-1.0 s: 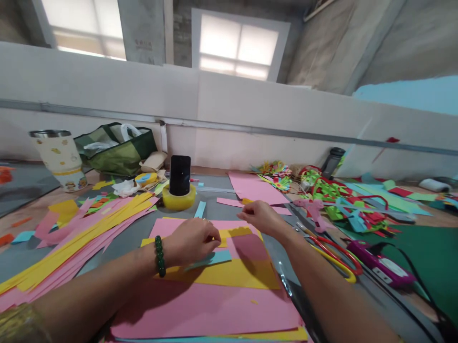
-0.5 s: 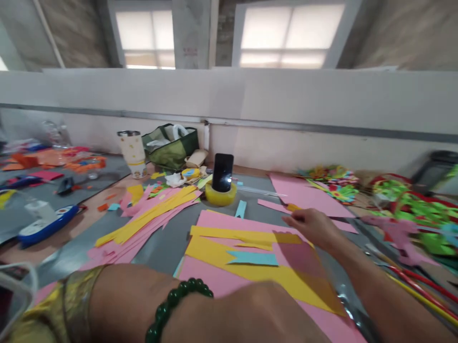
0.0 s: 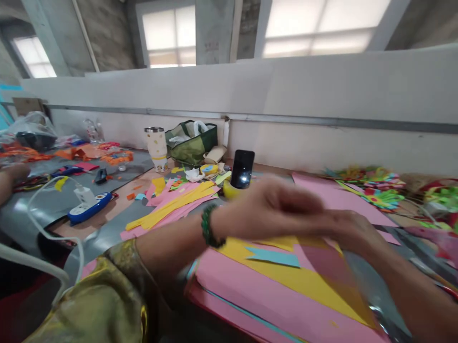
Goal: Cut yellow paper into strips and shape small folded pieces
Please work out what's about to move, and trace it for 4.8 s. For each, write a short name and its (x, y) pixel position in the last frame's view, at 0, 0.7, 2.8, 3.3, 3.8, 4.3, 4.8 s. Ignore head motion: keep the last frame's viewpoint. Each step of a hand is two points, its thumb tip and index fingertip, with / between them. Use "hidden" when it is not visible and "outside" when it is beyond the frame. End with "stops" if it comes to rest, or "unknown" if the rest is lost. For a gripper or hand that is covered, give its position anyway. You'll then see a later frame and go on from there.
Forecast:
pale yellow paper strip: (223, 177) (223, 177) hidden (302, 209) (286, 223) (289, 213) (309, 214)
left hand: (302, 188)/(276, 200) (214, 188)/(209, 185) unknown
right hand: (309, 214)/(320, 228) (315, 210)/(326, 226) (317, 209)/(304, 213) (327, 202)/(320, 208) (329, 202)/(326, 192) (291, 226)/(285, 234) (295, 219)/(304, 243)

